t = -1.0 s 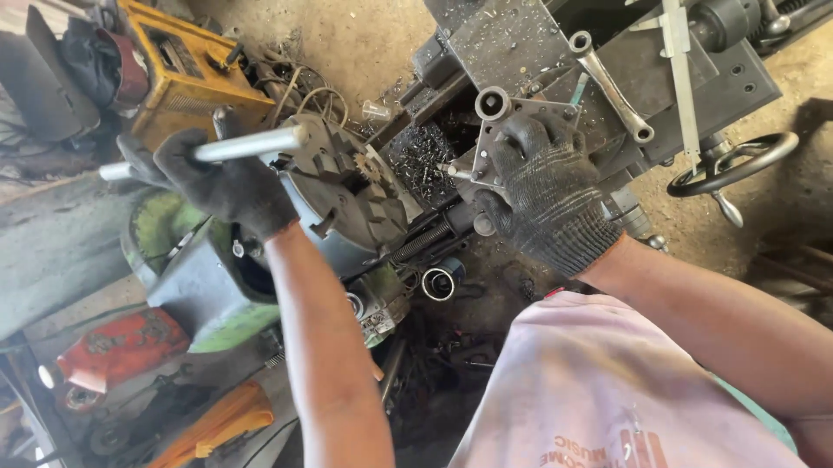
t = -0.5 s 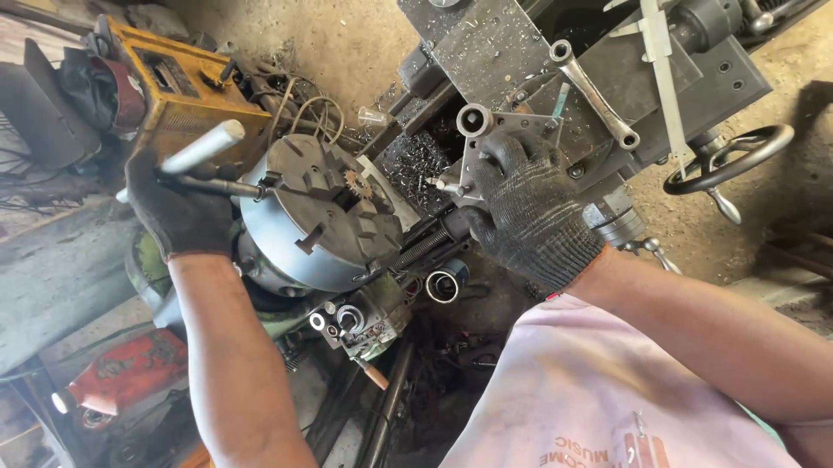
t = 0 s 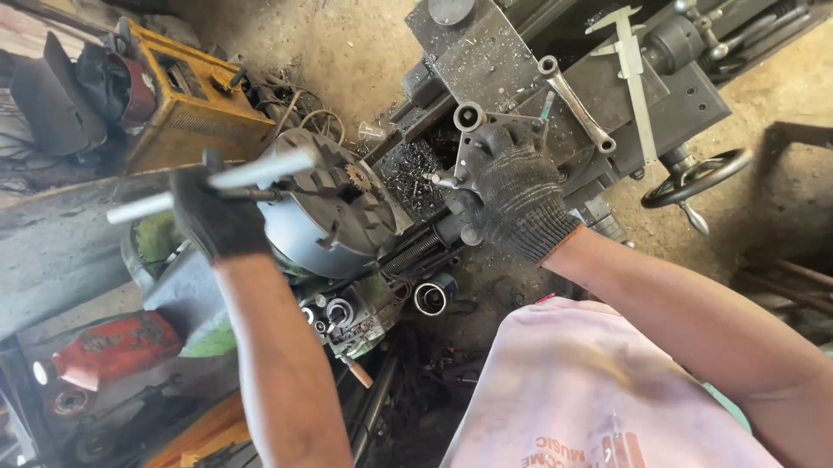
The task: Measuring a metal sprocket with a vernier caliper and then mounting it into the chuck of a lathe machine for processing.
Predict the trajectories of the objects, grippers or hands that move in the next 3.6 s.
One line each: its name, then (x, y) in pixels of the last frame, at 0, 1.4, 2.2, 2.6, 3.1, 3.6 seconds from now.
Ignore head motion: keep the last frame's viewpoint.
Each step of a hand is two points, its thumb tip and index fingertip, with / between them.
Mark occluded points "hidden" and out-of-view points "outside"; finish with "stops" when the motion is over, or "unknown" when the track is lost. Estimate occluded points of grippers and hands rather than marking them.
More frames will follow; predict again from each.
T-handle steel chuck key: (215, 187) (304, 284) (203, 234) (250, 256) (214, 256) (209, 241)
round steel lathe chuck: (325, 202) (301, 211) (295, 215) (308, 202) (296, 210) (296, 210)
left hand: (215, 165)/(215, 164) (316, 281)/(309, 252) (298, 291)/(272, 256) (223, 223)/(217, 214) (225, 232)/(228, 245) (186, 190)/(195, 203)
right hand: (457, 195)/(469, 160) (459, 196)/(473, 179) (455, 201)/(469, 171) (393, 276)/(402, 235) (324, 321)/(349, 315) (258, 311)/(289, 241)

